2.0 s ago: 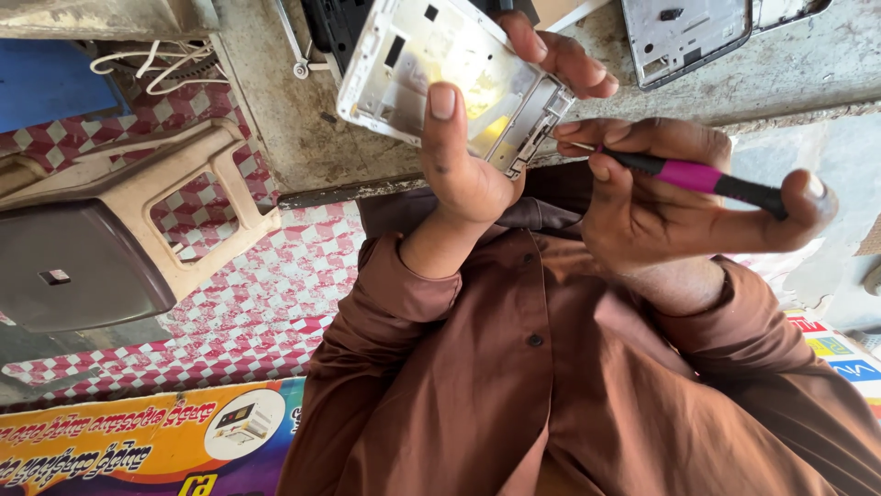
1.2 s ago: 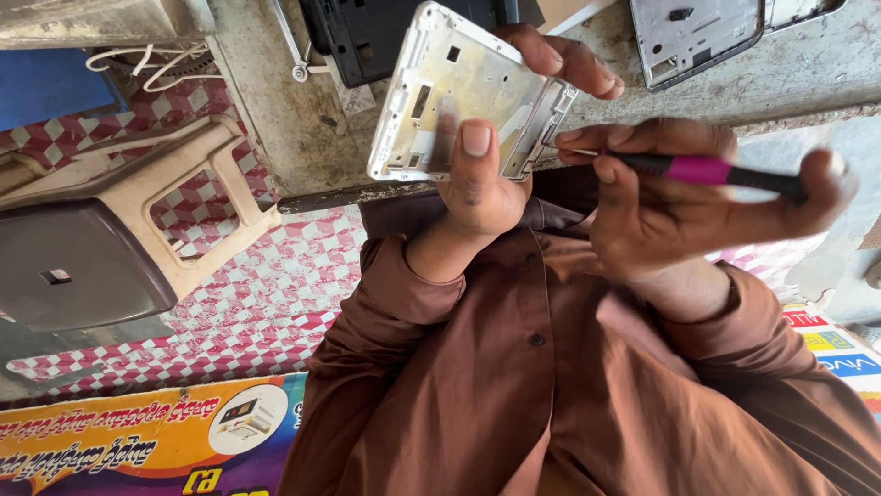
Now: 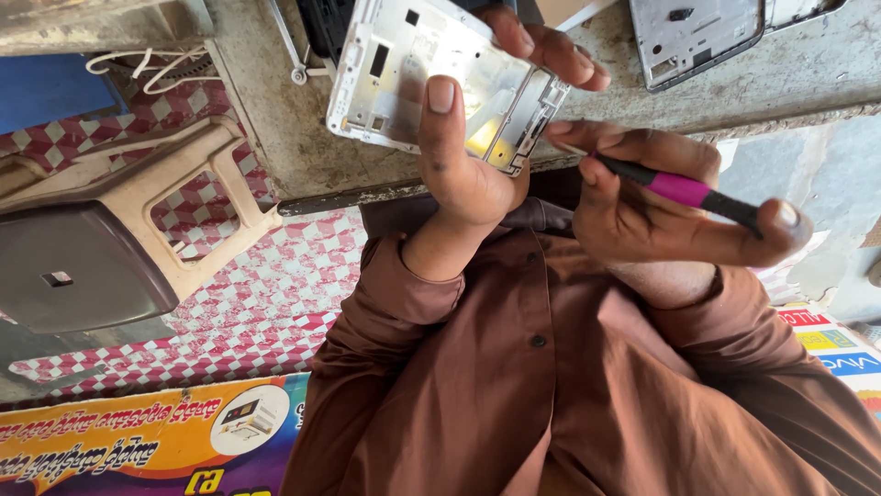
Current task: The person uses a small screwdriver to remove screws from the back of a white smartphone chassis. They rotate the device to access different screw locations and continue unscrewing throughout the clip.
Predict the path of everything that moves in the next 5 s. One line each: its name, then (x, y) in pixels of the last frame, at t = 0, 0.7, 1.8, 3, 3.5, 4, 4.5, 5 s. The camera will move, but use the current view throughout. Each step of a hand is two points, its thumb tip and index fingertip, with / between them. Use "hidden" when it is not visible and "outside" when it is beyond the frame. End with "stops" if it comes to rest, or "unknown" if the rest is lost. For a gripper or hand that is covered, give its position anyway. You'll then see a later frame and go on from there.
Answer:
white smartphone chassis: (446, 83) (446, 80) (461, 48) (495, 16) (429, 187) (367, 190) (347, 175) (493, 156)
pink and black screwdriver: (674, 187) (684, 168) (759, 68) (697, 35) (728, 54) (726, 85) (661, 154) (639, 99)
left hand: (437, 95)/(524, 69) (437, 98)/(523, 70) (444, 65)/(535, 35) outside (406, 171)/(461, 130) (323, 241)/(382, 122) (331, 254)/(329, 96) (524, 202)/(492, 99)
right hand: (590, 155)/(764, 218) (604, 146)/(776, 204) (662, 82)/(860, 41) (654, 49)/outside (693, 73)/outside (692, 103)/outside (625, 154)/(629, 141) (581, 91)/(593, 75)

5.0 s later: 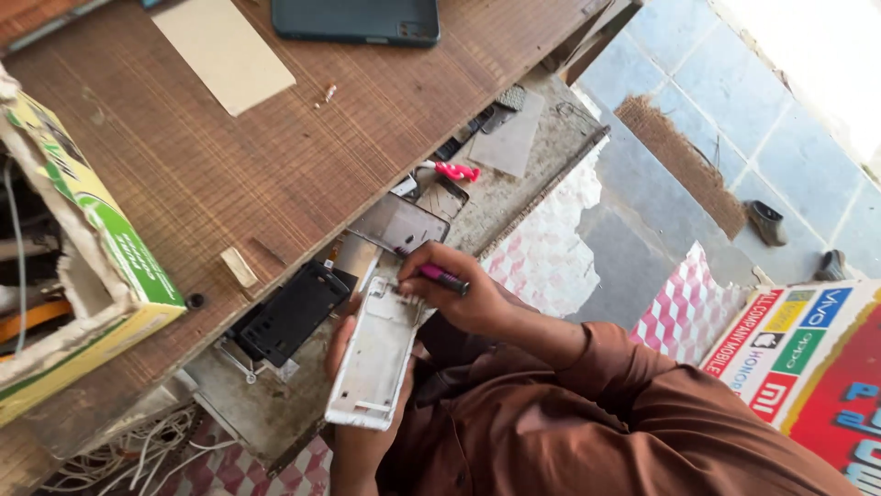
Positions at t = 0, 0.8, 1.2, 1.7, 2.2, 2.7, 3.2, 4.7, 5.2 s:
white smartphone chassis: (376, 347) (421, 314) (404, 313) (411, 320) (409, 316) (397, 307) stops
pink and black screwdriver: (434, 274) (455, 237) (453, 314) (465, 315) (454, 328) (438, 314) (437, 320) (445, 316) (444, 314)
left hand: (416, 360)/(352, 322) (398, 312)/(387, 286) (397, 320)/(369, 288) (398, 328)/(374, 300) (396, 318)/(377, 294) (394, 315)/(363, 292) stops
right hand: (405, 290)/(405, 280) (460, 236)/(423, 225) (426, 317)/(424, 296) (430, 321)/(433, 312) (420, 322)/(421, 314) (397, 317)/(400, 308) (392, 317)/(399, 313) (404, 315)/(407, 315) (401, 312)/(401, 310)

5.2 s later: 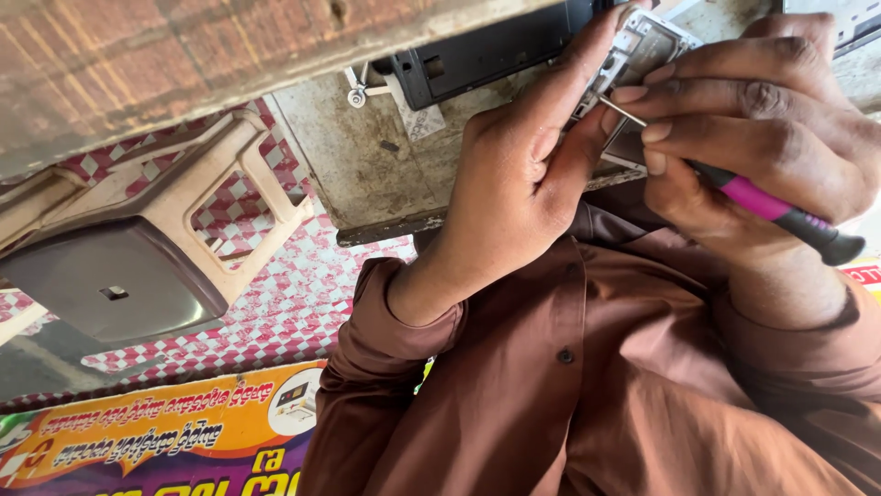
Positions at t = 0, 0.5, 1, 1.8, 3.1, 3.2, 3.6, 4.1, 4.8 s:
white smartphone chassis: (643, 92) (638, 89) (636, 87) (636, 89) (639, 88) (632, 85) (577, 80) (554, 18) (581, 40)
pink and black screwdriver: (743, 193) (723, 199) (719, 199) (718, 201) (730, 197) (728, 192) (675, 165) (665, 49) outside
left hand: (608, 113)/(603, 25) (605, 114)/(600, 16) (612, 105)/(601, 23) (607, 111)/(596, 35) (601, 119)/(595, 38) (603, 115)/(599, 33) (545, 98)/(552, 11) (521, 19)/outside (559, 20)/outside
right hand: (652, 121)/(664, 123) (632, 126)/(651, 128) (637, 119)/(653, 122) (628, 131)/(643, 128) (635, 130)/(651, 130) (633, 124)/(651, 132) (602, 135)/(614, 117) (598, 67)/outside (826, 160)/(808, 115)

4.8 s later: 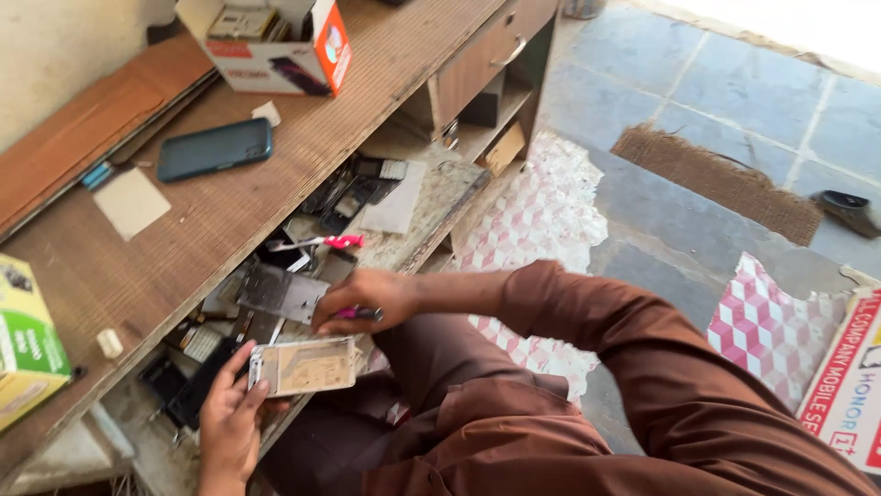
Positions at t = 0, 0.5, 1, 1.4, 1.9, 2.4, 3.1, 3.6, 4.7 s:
white smartphone chassis: (303, 368) (213, 331) (172, 300) (336, 362) (314, 331) (321, 325) (323, 324) (338, 326) (336, 329)
pink and black screwdriver: (350, 314) (349, 285) (347, 235) (495, 351) (375, 340) (350, 349) (337, 328) (329, 335) (333, 338)
left hand: (270, 369)/(255, 332) (188, 318)/(179, 261) (123, 338)/(66, 282) (314, 409)/(275, 380) (307, 372)/(285, 364) (295, 355)/(296, 327) (284, 364)/(298, 337) (293, 369)/(312, 346) (306, 363)/(322, 350)

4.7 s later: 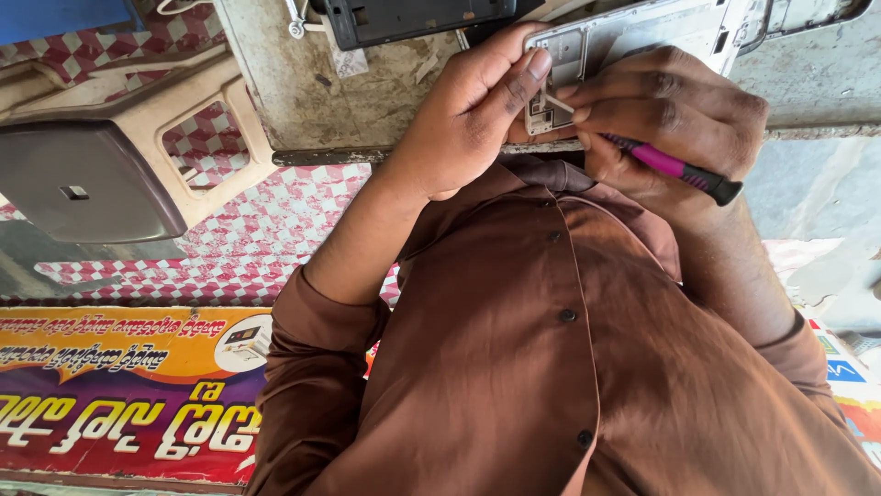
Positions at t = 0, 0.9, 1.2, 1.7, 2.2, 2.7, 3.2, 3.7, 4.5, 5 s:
left hand: (545, 62)/(570, 44) (545, 65)/(564, 23) (549, 65)/(564, 29) (553, 60)/(548, 69) (551, 56)/(546, 73) (547, 58)/(539, 86) (549, 59)/(546, 76) stops
right hand: (569, 116)/(584, 110) (579, 112)/(592, 116) (579, 110)/(591, 112) (580, 108)/(592, 116) (590, 109)/(595, 116) (585, 110)/(592, 118) (585, 108)/(591, 116) (583, 110)/(595, 114) (583, 116)/(589, 119) (587, 107)/(589, 115)

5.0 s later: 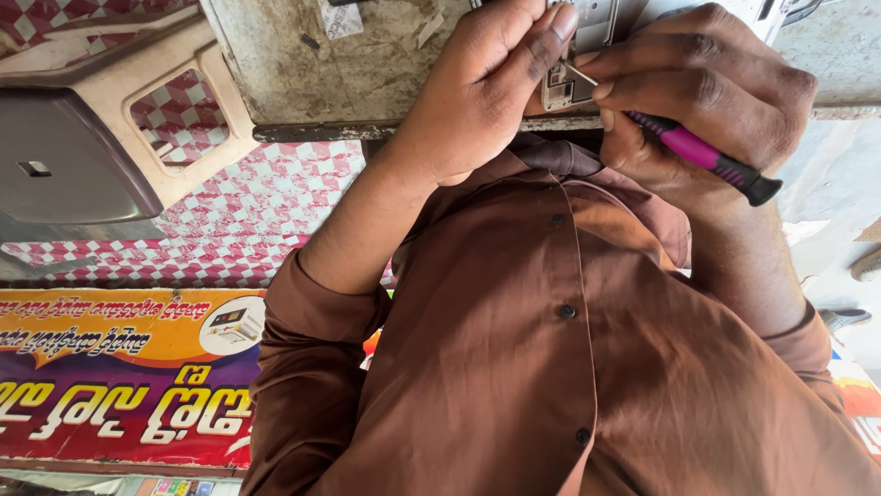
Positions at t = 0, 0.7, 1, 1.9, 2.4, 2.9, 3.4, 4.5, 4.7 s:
pink and black screwdriver: (684, 145) (689, 151) (630, 188) (645, 167) (657, 163) (662, 160) (662, 156) (669, 150) (668, 151)
left hand: (571, 19)/(563, 42) (569, 25)/(541, 60) (574, 23)/(570, 46) (567, 23)/(569, 50) (558, 19)/(568, 46) stops
right hand: (609, 79)/(612, 88) (600, 81)/(617, 92) (592, 115)/(595, 118) (584, 88)/(595, 97) (587, 82)/(601, 91) (584, 88)/(604, 92) stops

